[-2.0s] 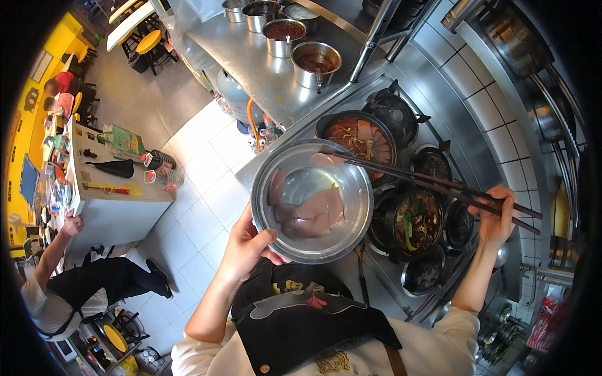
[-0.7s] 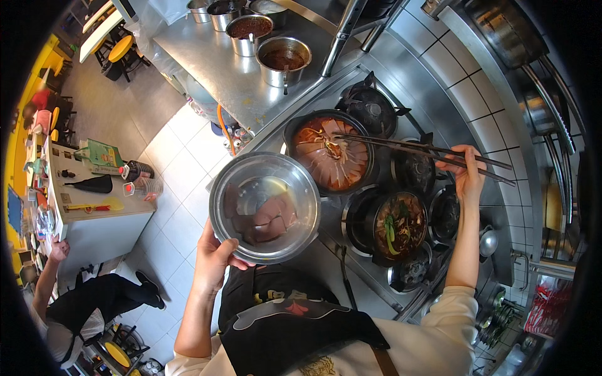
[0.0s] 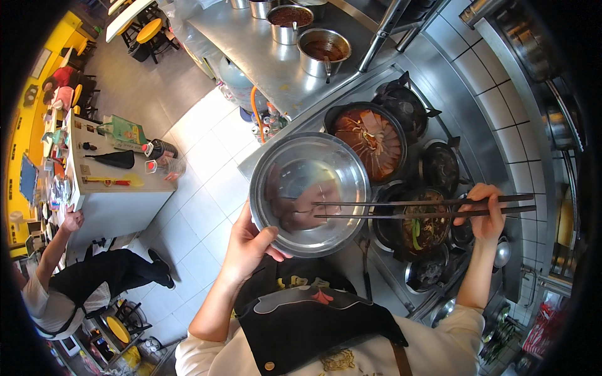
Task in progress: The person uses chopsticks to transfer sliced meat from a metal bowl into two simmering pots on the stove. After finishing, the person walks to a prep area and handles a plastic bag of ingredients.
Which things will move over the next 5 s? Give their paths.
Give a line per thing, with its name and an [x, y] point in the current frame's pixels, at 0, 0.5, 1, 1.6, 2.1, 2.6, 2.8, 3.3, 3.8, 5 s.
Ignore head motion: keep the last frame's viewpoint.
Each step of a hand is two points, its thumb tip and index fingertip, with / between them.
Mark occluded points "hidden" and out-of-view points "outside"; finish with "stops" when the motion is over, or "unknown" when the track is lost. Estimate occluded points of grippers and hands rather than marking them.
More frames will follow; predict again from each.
round stainless steel bowl: [309, 195] [313, 201] [315, 204] [316, 200] [311, 197] [310, 195] [306, 193] [305, 192] [297, 192] [288, 192]
pair of long dark chopsticks: [425, 209] [440, 198] [446, 193] [454, 203] [447, 215] [442, 209] [442, 208] [450, 208] [468, 160] [459, 137]
pink meat slice: hidden hidden hidden hidden [322, 213] [333, 216] [333, 221] [336, 220] [356, 157] [349, 146]
left hand: [272, 231]/[265, 191] [273, 238]/[262, 192] [272, 242]/[262, 193] [274, 239]/[267, 195] [272, 236]/[258, 187] [269, 235]/[254, 185] [266, 233]/[250, 183] [264, 232]/[253, 182] [265, 225]/[258, 190] [257, 226]/[251, 196]
right hand: [498, 195]/[476, 197] [510, 190]/[491, 190] [518, 171]/[498, 174] [531, 195]/[507, 193] [514, 195]/[493, 200] [512, 180]/[495, 187] [511, 172]/[496, 182] [522, 172]/[505, 181] [537, 158]/[521, 156] [510, 131]/[495, 130]

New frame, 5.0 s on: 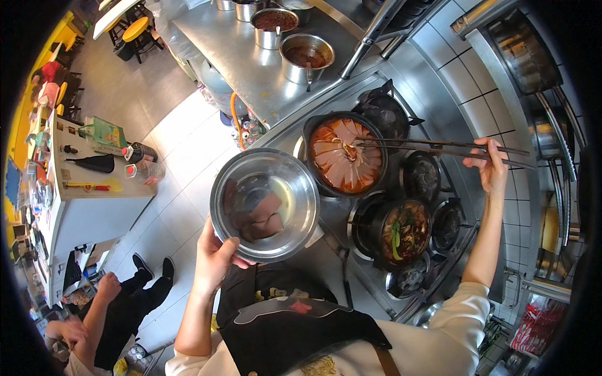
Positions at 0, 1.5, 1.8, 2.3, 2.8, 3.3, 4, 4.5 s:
round stainless steel bowl: [265, 205] [273, 209] [278, 205] [277, 189] [261, 96] [250, 51] [276, 34] [288, 38]
pair of long dark chopsticks: [442, 148] [420, 227] [416, 254] [417, 247] [400, 231] [349, 222] [291, 191] [301, 207]
pink meat slice: hidden [297, 183] [312, 174] [316, 162] [361, 117] [347, 112] [342, 107] [340, 112]
pink meat slice: hidden hidden hidden hidden [255, 116] [245, 72] [262, 50] [274, 51]
pink meat slice: hidden hidden hidden hidden [236, 101] [230, 55] [259, 33] [273, 34]
pink meat slice: hidden [232, 200] [237, 197] [236, 179] [234, 76] [228, 31] [267, 13] [283, 16]
small brownish meat scrap: hidden hidden hidden hidden [229, 114] [218, 70] [244, 39] [257, 40]
left hand: [234, 240]/[228, 208] [241, 248]/[236, 217] [247, 245]/[239, 208] [242, 226]/[234, 186] [215, 109]/[227, 91] [199, 56]/[211, 44] [233, 22]/[249, 17] [248, 20]/[265, 18]
right hand: [495, 142]/[480, 141] [487, 243]/[468, 230] [466, 294]/[454, 273] [472, 290]/[460, 271] [420, 335]/[424, 311] [344, 302]/[353, 285] [272, 242]/[281, 231] [282, 260]/[291, 246]

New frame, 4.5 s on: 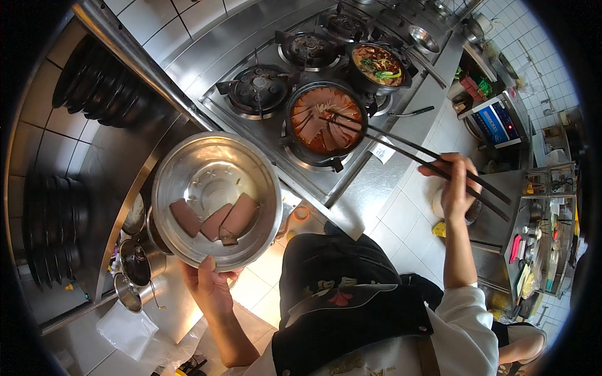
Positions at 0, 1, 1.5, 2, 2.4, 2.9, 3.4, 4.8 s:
round stainless steel bowl: [217, 202] [274, 178] [271, 176] [266, 168] [264, 163] [252, 158] [221, 168] [267, 164]
pair of long dark chopsticks: [416, 155] [421, 202] [411, 208] [413, 206] [419, 208] [427, 192] [424, 170] [406, 190]
pink meat slice: [240, 214] [314, 166] [307, 160] [306, 142] [311, 137] [318, 118] [320, 141] hidden
pink meat slice: [215, 222] [262, 198] [261, 197] [259, 189] [256, 184] [246, 179] [221, 188] [277, 180]
pink meat slice: [185, 217] [233, 184] [232, 185] [228, 179] [226, 176] [217, 174] [190, 188] [229, 175]
small brownish meat scrap: [229, 239] [269, 213] [267, 211] [267, 204] [266, 198] [256, 192] [231, 201] [276, 195]
left hand: [206, 257]/[191, 238] [260, 229]/[245, 204] [258, 226]/[243, 201] [257, 219]/[239, 194] [257, 214]/[238, 191] [247, 210]/[221, 187] [220, 215]/[196, 199] [256, 215]/[237, 194]
right hand: [461, 163]/[445, 159] [490, 222]/[472, 209] [474, 246]/[462, 233] [480, 259]/[468, 242] [480, 263]/[468, 245] [503, 261]/[490, 239] [468, 173]/[450, 172] [479, 183]/[458, 180]

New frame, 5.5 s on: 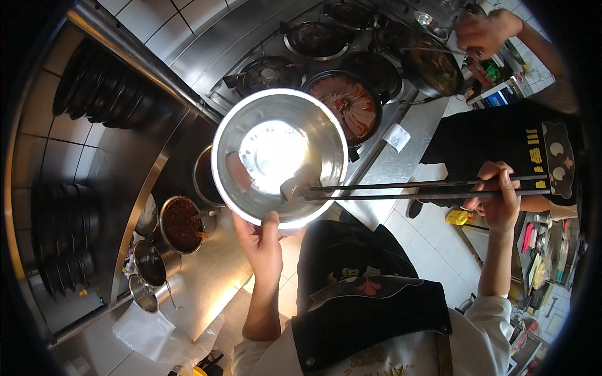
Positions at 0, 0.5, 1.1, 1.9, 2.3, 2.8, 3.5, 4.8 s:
round stainless steel bowl: [279, 159] [285, 155] [295, 163] [245, 175] [246, 177] [248, 175] [247, 179] [257, 175]
pair of long dark chopsticks: [428, 190] [429, 193] [447, 196] [436, 125] [423, 118] [419, 122] [416, 124] [418, 117]
pink meat slice: [305, 181] [314, 182] [328, 215] [356, 124] [347, 128] stops
pink meat slice: [239, 172] [240, 164] [250, 163] [212, 188] [214, 191] [216, 190] [215, 194] [222, 190]
small brownish meat scrap: [289, 191] [291, 186] [297, 196] [259, 202] [262, 203] [264, 202] [263, 204] [273, 203]
left hand: [269, 213]/[249, 192] [268, 212]/[250, 190] [268, 217]/[251, 188] [234, 225]/[211, 204] [237, 228]/[213, 209] [239, 226]/[220, 209] [239, 230]/[218, 212] [248, 229]/[225, 209]
right hand: [505, 169]/[487, 174] [506, 175]/[487, 179] [515, 157]/[499, 168] [492, 120]/[478, 123] [467, 108]/[455, 113] [466, 111]/[454, 116] [462, 115]/[447, 118] [469, 115]/[453, 115]

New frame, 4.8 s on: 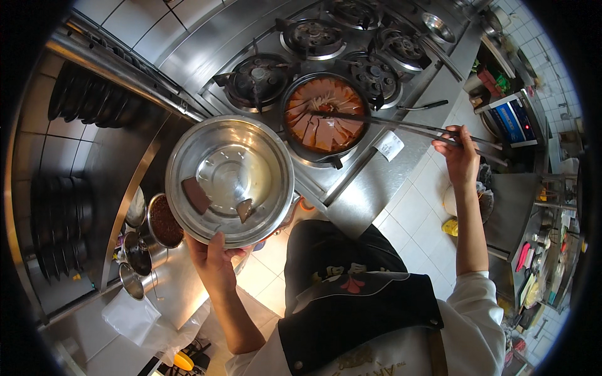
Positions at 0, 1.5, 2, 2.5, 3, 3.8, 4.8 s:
round stainless steel bowl: [229, 181] [227, 187] [248, 182] [266, 181] [259, 180] [241, 169] [279, 140]
pair of long dark chopsticks: [409, 127] [424, 129] [390, 150] [392, 146] [435, 90] [436, 132] [407, 142]
pink meat slice: [196, 195] [194, 200] [209, 191] [223, 187] [215, 189] [202, 181] [307, 104]
small brownish meat scrap: [244, 210] [241, 214] [256, 212] [271, 213] [265, 212] [254, 194] [284, 171]
left hand: [217, 234]/[199, 212] [217, 237]/[199, 216] [233, 233]/[219, 210] [251, 241]/[230, 208] [242, 239]/[226, 215] [229, 224]/[203, 206] [268, 191]/[247, 162]
right hand: [467, 128]/[449, 128] [479, 134]/[460, 131] [497, 151]/[476, 146] [499, 151]/[480, 146] [509, 151]/[498, 145] [495, 149]/[482, 144] [478, 158]/[461, 149]

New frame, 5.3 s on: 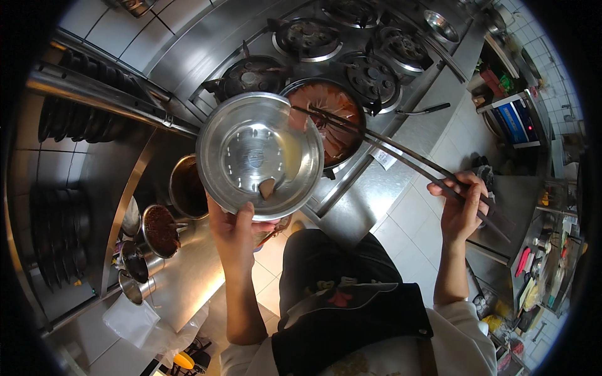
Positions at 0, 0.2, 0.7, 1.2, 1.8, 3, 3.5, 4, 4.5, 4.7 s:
round stainless steel bowl: [260, 156] [250, 158] [219, 170] [217, 172] [221, 175] [236, 125] [212, 147] [370, 141] [500, 145] [514, 119]
pair of long dark chopsticks: [403, 157] [409, 148] [400, 152] [415, 151] [420, 150] [432, 146] [435, 165] [492, 170] [504, 211] [501, 207]
small brownish meat scrap: [267, 187] [256, 188] [230, 199] [230, 201] [234, 203] [319, 115] [311, 115] hidden hidden hidden
left hand: [248, 206]/[222, 176] [240, 205]/[213, 178] [211, 217]/[190, 200] [208, 221]/[184, 202] [212, 226]/[190, 206] [242, 173]/[200, 156] [217, 201]/[181, 184] [352, 198]/[329, 166] [492, 155]/[490, 138] [508, 124]/[507, 112]
right hand: [478, 188]/[459, 176] [481, 180]/[462, 169] [469, 178]/[450, 169] [481, 182]/[461, 170] [486, 186]/[469, 172] [500, 166]/[479, 157] [495, 184]/[474, 176] [512, 215]/[509, 209] [503, 235]/[504, 229] [498, 228]/[500, 222]

